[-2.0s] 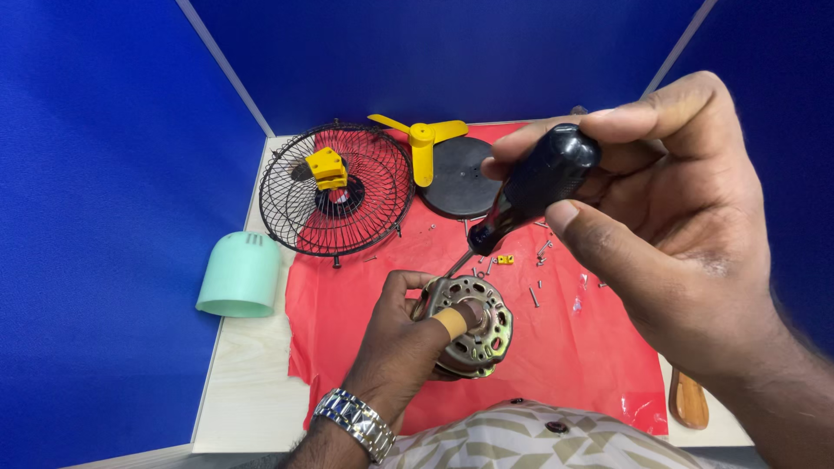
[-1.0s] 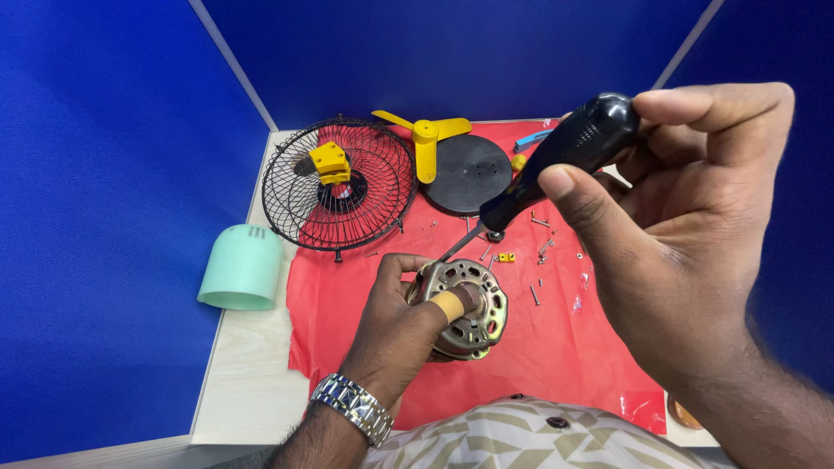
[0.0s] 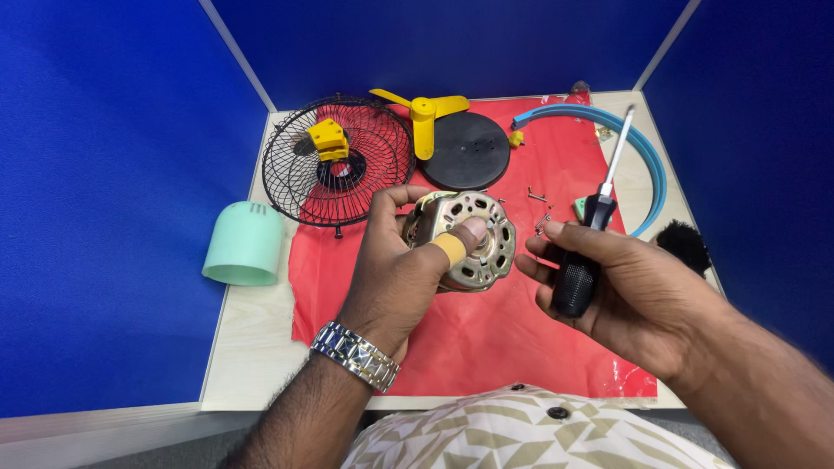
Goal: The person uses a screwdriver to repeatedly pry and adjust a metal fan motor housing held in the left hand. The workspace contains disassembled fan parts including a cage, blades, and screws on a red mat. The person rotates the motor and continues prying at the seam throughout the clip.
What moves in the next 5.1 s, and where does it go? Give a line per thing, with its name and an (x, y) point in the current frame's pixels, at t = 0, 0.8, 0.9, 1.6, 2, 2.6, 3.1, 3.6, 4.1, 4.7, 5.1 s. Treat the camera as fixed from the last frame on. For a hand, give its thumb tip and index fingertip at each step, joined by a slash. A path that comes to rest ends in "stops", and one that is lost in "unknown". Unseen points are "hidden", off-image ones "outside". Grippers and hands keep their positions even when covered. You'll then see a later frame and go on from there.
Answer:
metal fan motor: (464, 241) (482, 245) (479, 251) (437, 279) (426, 282) (445, 269) (454, 273) (450, 310) (444, 304) stops
black-handled screwdriver: (596, 219) (545, 234) (537, 230) (577, 279) (564, 251) (554, 253) (567, 255) (543, 220) (562, 225) (559, 243) (561, 249)
long silver screw: (531, 263) (531, 263) (531, 263) (531, 263) (531, 263) (522, 241) (539, 231) (514, 196) (534, 189) (532, 201) (531, 210)
left hand: (476, 222)/(434, 196) (500, 284)/(450, 200) (507, 292)/(450, 198) (459, 289)/(412, 259) (446, 280)/(395, 264) (467, 276)/(414, 254) (472, 283)/(427, 252) (476, 265)/(435, 242) (489, 221)/(496, 205) (494, 208)/(501, 203) (513, 222)/(500, 222)
right hand: (562, 230)/(554, 240) (533, 228)/(519, 244) (504, 242)/(500, 237) (546, 282)/(552, 289) (537, 260)/(548, 269) (530, 260)/(532, 262) (542, 257)/(537, 262) (518, 215)/(510, 225) (536, 220)/(532, 230) (531, 242)/(528, 249) (534, 246)/(528, 254)

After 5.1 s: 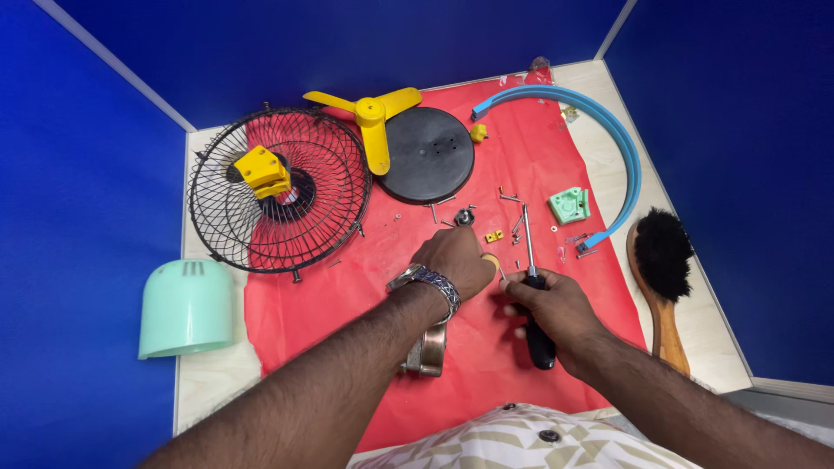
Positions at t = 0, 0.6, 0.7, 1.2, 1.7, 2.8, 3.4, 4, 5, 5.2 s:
black-handled screwdriver: (534, 281) (514, 298) (516, 305) (499, 318) (468, 308) (455, 312) (452, 311) (456, 312) (464, 326) (485, 328)
long silver screw: (502, 274) (477, 296) (475, 302) (462, 326) hidden hidden hidden hidden hidden hidden
left hand: (484, 262)/(470, 259) (445, 285)/(445, 292) (433, 297)/(441, 297) (396, 329)/(395, 333) (405, 330)/(400, 327) (414, 335)/(415, 334) (422, 340)/(419, 334) (448, 367)/(408, 326) (440, 357)/(399, 324) (431, 354)/(387, 330)
right hand: (508, 282)/(503, 289) (482, 300)/(495, 317) (480, 308)/(496, 325) (474, 333)/(481, 338) (455, 326)/(464, 325) (441, 330)/(453, 331) (440, 331)/(453, 330) (443, 336)/(446, 323) (453, 344)/(448, 327) (484, 347)/(482, 299)

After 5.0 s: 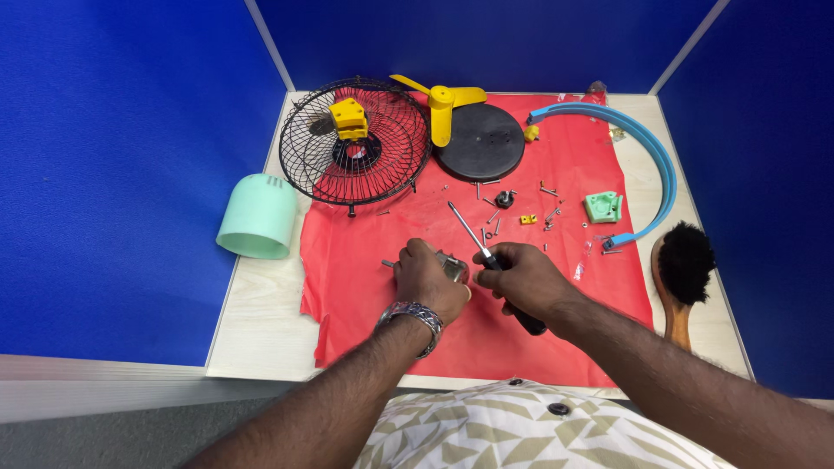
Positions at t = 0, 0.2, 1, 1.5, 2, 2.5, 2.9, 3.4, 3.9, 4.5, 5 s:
metal fan motor: (448, 274) (441, 283) (439, 270) (440, 267) (429, 266) (426, 272) (443, 276) (454, 283) (454, 284) (452, 288) (445, 285)
black-handled screwdriver: (493, 264) (514, 263) (545, 262) (547, 257) (532, 264) (524, 208) (529, 192) (531, 177) (532, 178) (533, 183) (525, 188)
long silver screw: hidden hidden (435, 235) (435, 231) (424, 233) (408, 231) (422, 237) (433, 243) (431, 243) (428, 246) (420, 245)
left hand: (461, 291)/(429, 253) (455, 280)/(418, 252) (450, 278)/(413, 234) (449, 273)/(413, 230) (438, 272)/(400, 232) (432, 262)/(405, 241) (442, 268)/(438, 251) (452, 275)/(448, 257) (449, 273)/(446, 257) (452, 270)/(443, 259) (446, 267)/(438, 258)
right hand: (479, 277)/(476, 265) (510, 276)/(517, 239) (567, 290)/(556, 254) (558, 280)/(550, 243) (547, 281)/(557, 266) (576, 225)/(568, 181) (594, 207)/(613, 133) (614, 169)/(635, 82) (593, 183)/(653, 105) (593, 181)/(656, 115) (575, 184)/(617, 130)

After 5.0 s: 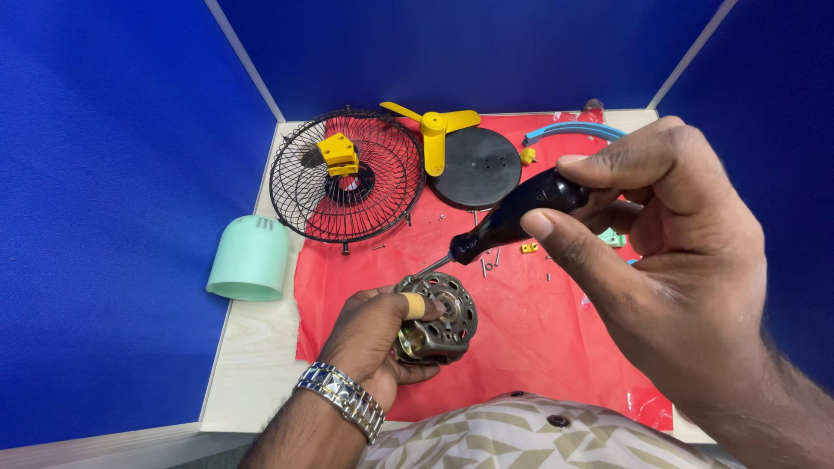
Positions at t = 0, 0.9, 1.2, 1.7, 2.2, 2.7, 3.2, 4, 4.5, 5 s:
metal fan motor: (434, 319) (440, 323) (437, 322) (431, 320) (426, 306) (418, 301) (424, 308) (410, 302) stops
black-handled screwdriver: (493, 231) (501, 238) (488, 228) (483, 231) (489, 212) (491, 217) (500, 219) (499, 246) (499, 241) (505, 227)
long silver screw: (408, 280) (414, 286) (413, 284) (405, 281) (402, 268) stops
left hand: (434, 301)/(428, 291) (440, 306)/(433, 295) (439, 305)/(438, 296) (430, 301)/(426, 291) (432, 290)/(395, 280) (428, 278)/(386, 270) (433, 284)/(390, 278) (423, 282)/(380, 273) stops
right hand: (539, 225)/(570, 175) (544, 221)/(593, 187) (562, 226)/(565, 173) (552, 219)/(567, 183) (562, 215)/(578, 160) (560, 228)/(604, 164) (558, 216)/(619, 153) (541, 243)/(541, 204) (552, 235)/(553, 213) (558, 233)/(545, 190)

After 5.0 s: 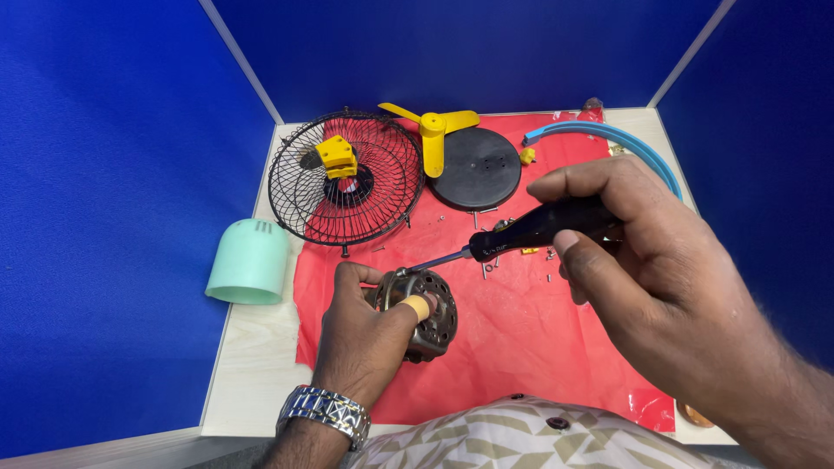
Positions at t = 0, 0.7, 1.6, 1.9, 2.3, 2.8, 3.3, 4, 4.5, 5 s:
black-handled screwdriver: (509, 236) (509, 251) (515, 242) (509, 252) (513, 250) (516, 253) (508, 249) (509, 255) stops
left hand: (429, 293)/(387, 283) (428, 295)/(386, 283) (433, 302)/(389, 288) (433, 306)/(388, 285) (440, 303)/(395, 290) (440, 304)/(397, 291) stops
right hand: (563, 242)/(550, 198) (556, 266)/(564, 211) (561, 257)/(551, 208) (550, 261)/(547, 206) (576, 253)/(560, 196) (559, 233)/(562, 223) (548, 254)/(539, 196) (559, 248)/(545, 240) (548, 258)/(536, 200) (566, 258)/(539, 216)

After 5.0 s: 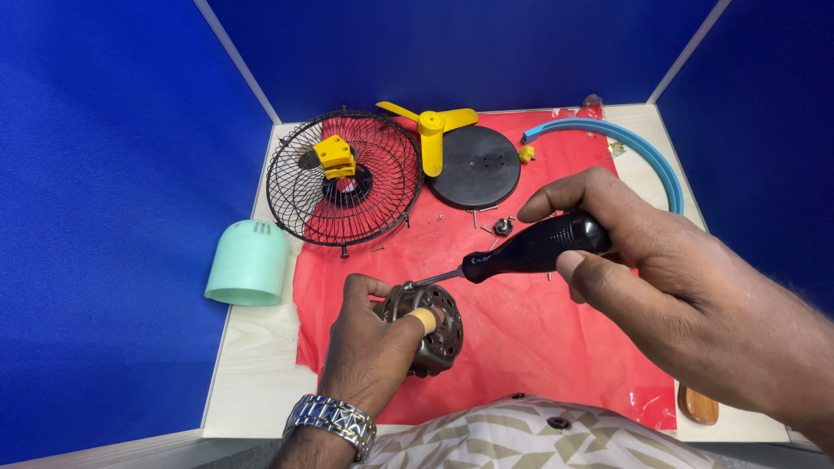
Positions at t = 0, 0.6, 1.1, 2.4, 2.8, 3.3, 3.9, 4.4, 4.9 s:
black-handled screwdriver: (503, 259) (505, 258) (506, 262) (507, 280) (507, 256) (505, 260) (509, 277) (499, 255) (503, 259)
right hand: (562, 260)/(536, 218) (546, 231)/(529, 208) (552, 234)/(572, 256) (536, 253)/(580, 274) (547, 265)/(530, 212) (543, 272)/(531, 221) (535, 268)/(559, 254) (552, 259)/(536, 220) (554, 275)/(531, 219)

